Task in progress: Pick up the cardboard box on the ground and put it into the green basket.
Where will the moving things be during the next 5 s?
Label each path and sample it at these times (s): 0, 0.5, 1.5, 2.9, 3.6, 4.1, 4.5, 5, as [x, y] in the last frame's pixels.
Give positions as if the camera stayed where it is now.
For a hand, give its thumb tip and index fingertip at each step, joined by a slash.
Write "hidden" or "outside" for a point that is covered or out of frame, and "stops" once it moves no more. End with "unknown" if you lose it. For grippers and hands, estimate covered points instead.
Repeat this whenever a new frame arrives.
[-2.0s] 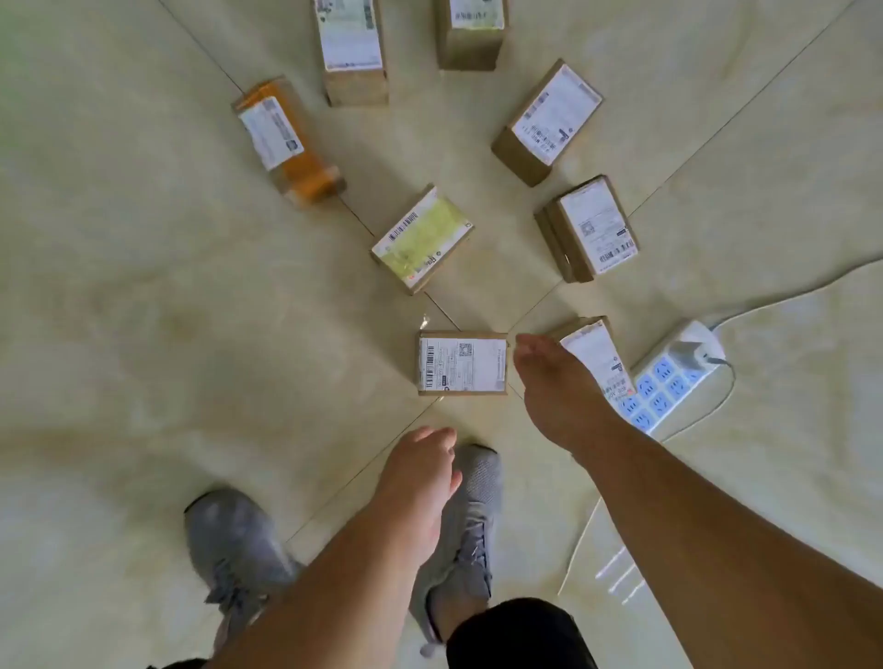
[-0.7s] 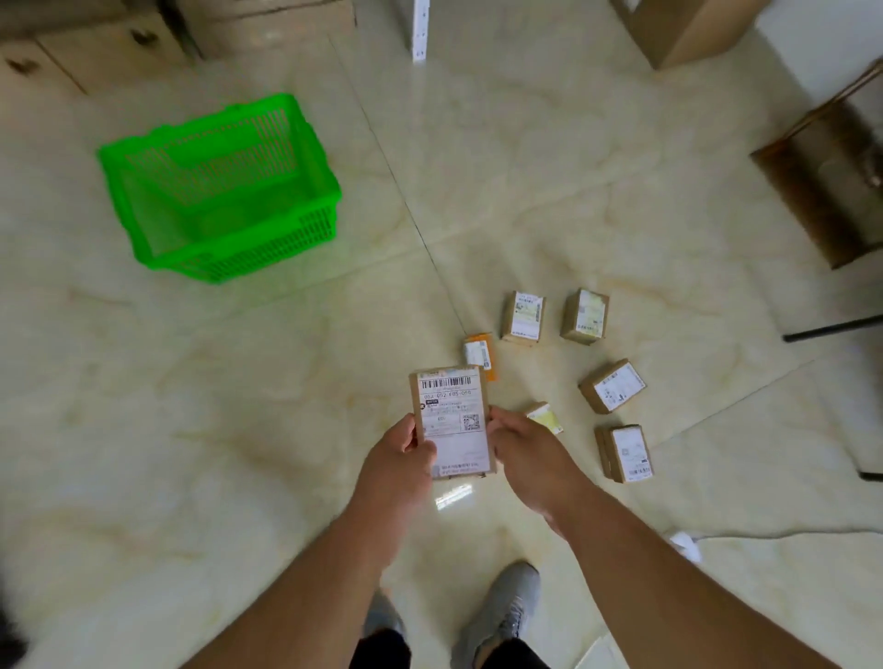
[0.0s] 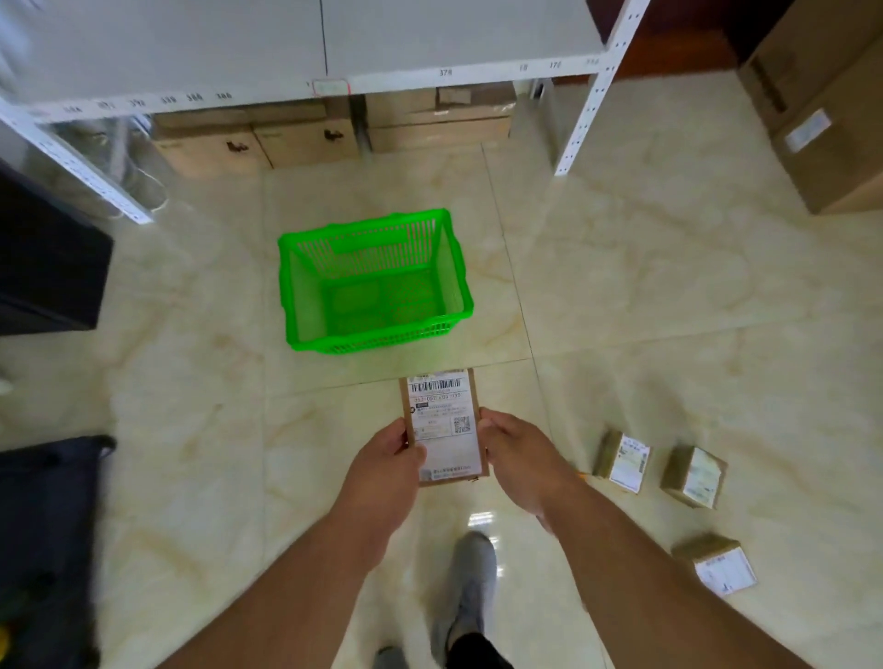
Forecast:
cardboard box with white barcode label: [444, 425] [386, 322] [356, 277] [343, 293] stops
left hand: [417, 459]/[443, 422] [358, 334]/[377, 307] [351, 270]/[355, 263] [364, 281]/[362, 282] [459, 376]/[457, 369] [530, 479]/[536, 474] [581, 520]/[571, 509] [576, 507]/[573, 503]
right hand: [485, 422]/[453, 430] [406, 292]/[383, 310] [359, 246]/[359, 257] [372, 273]/[374, 277] [489, 395]/[484, 398] [560, 512]/[555, 514] [614, 552]/[604, 554] [592, 511]/[583, 505]

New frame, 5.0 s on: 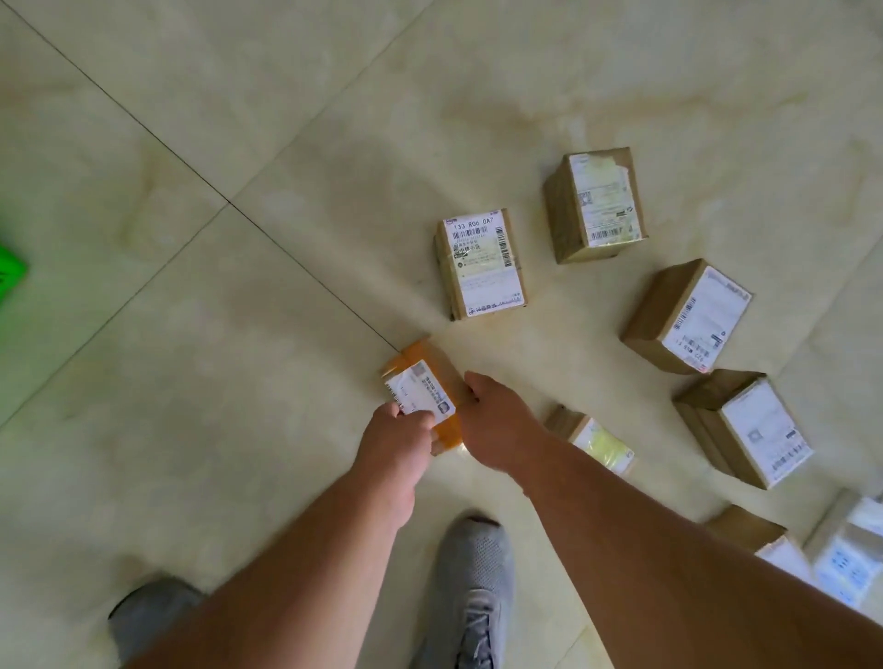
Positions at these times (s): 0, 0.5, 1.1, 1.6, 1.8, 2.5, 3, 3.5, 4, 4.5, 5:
orange-taped cardboard box: [426, 395] [308, 392] outside outside outside outside outside outside outside stops
left hand: [432, 421]/[432, 410] [247, 472]/[276, 402] unknown
right hand: [467, 402]/[450, 401] [340, 405]/[312, 420] unknown

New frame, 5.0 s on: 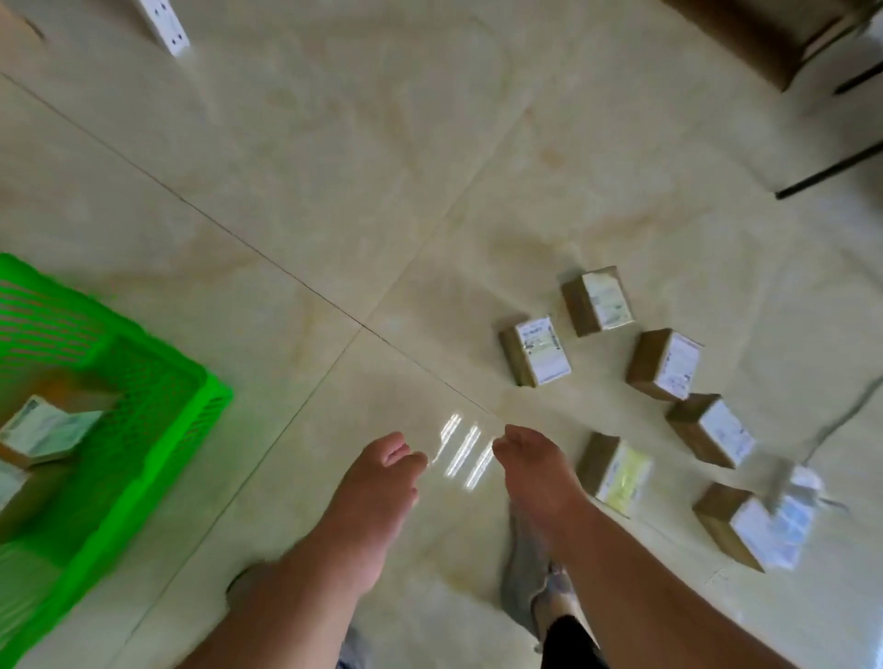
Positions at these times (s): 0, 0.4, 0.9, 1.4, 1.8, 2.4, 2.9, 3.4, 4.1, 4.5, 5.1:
cardboard box with white and pale yellow label: [535, 352] [535, 352] [537, 350] [524, 357] [440, 380] [227, 472] [15, 511] outside [66, 549] [48, 554] [59, 545]
left hand: [425, 456]/[404, 427] [559, 413]/[533, 396] [553, 364]/[522, 357] [539, 381]/[544, 365] [446, 413]/[453, 385] [164, 559]/[171, 499] outside outside [45, 562]/[35, 549] [3, 572]/[14, 558] [81, 480]/[97, 465]
right hand: [499, 442]/[495, 443] [606, 393]/[597, 392] [580, 355]/[577, 339] [563, 358]/[541, 352] [481, 380]/[461, 371] [223, 489]/[182, 495] outside outside [23, 552]/[28, 547] outside [124, 437]/[145, 415]

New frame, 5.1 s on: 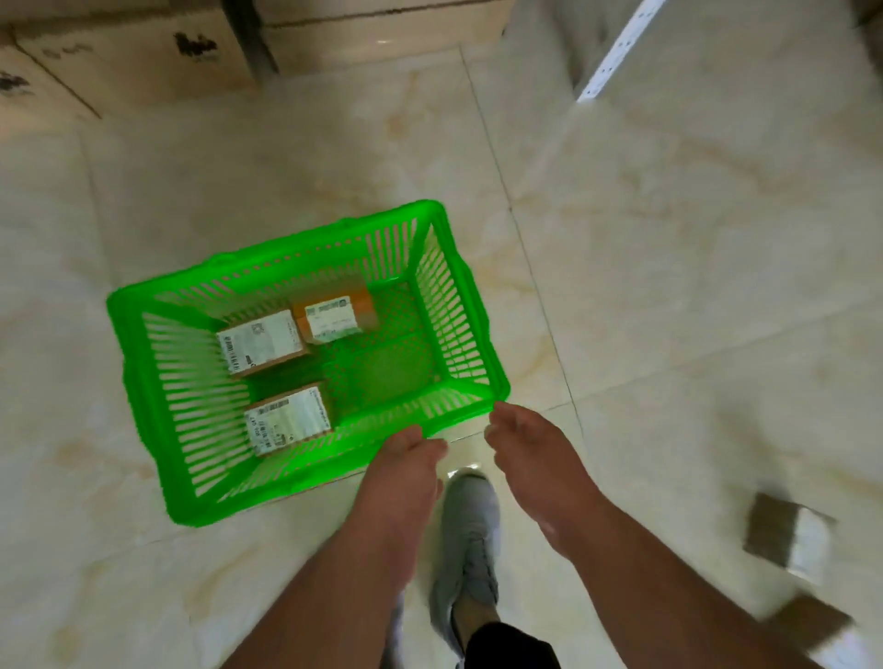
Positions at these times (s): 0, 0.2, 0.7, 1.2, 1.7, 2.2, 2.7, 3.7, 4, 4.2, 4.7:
cardboard box with bright yellow label: outside outside outside outside outside outside outside outside [564, 614] [517, 537] [394, 382]
left hand: [446, 445]/[436, 427] [526, 486]/[501, 454] outside/[664, 637] outside outside outside outside outside outside [536, 655]/[547, 582] [410, 424]/[408, 396]
right hand: [488, 433]/[487, 413] [569, 475]/[572, 450] outside outside outside outside outside outside outside/[597, 643] [595, 567]/[541, 522] [421, 359]/[415, 370]

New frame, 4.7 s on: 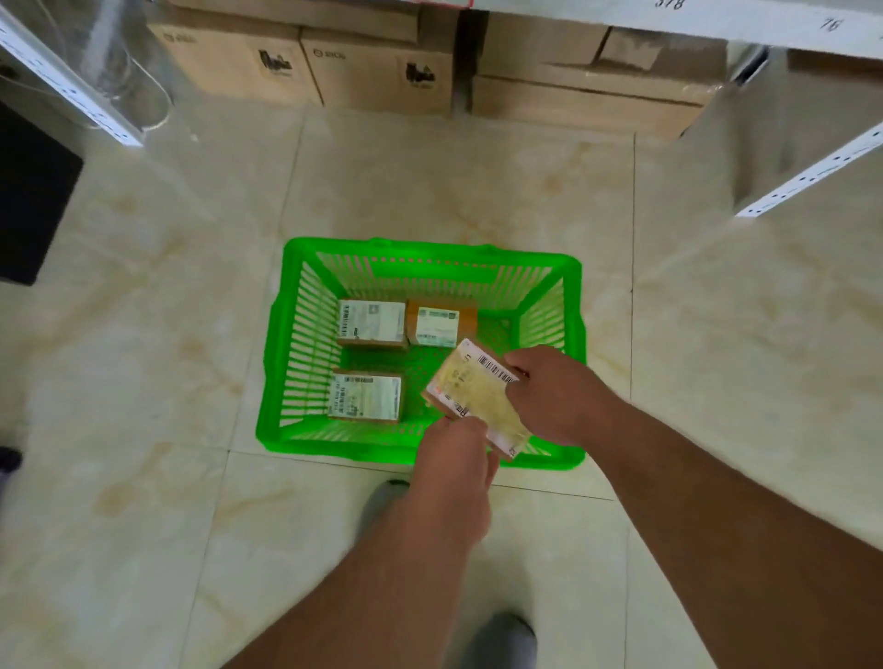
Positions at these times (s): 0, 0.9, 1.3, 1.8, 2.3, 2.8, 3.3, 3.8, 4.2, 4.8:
cardboard box with bright yellow label: [479, 396] [429, 391] [438, 394] stops
left hand: [485, 437]/[492, 411] [441, 394]/[443, 390] [546, 442]/[549, 439] outside/[710, 639] outside outside outside outside outside outside
right hand: [516, 384]/[506, 392] [453, 383]/[442, 365] [586, 457]/[569, 422] outside outside outside outside outside outside outside

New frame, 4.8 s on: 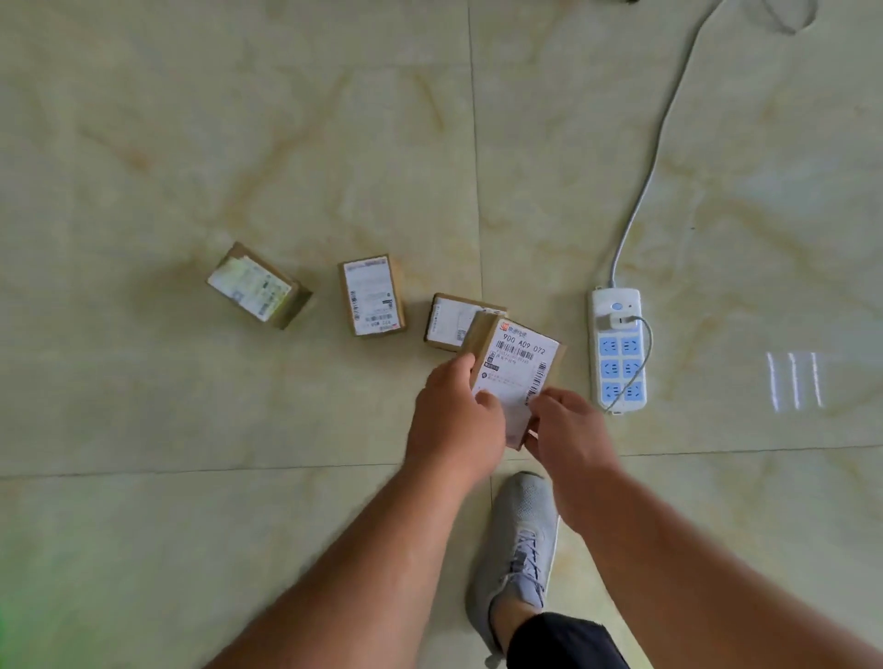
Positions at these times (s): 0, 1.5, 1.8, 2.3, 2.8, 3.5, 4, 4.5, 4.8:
cardboard box with red-logo white label: [512, 375] outside outside outside outside outside outside stops
left hand: [481, 388]/[478, 352] outside outside outside outside outside outside outside outside
right hand: [530, 410]/[513, 401] outside outside outside outside outside outside outside [39, 395]/[95, 369]

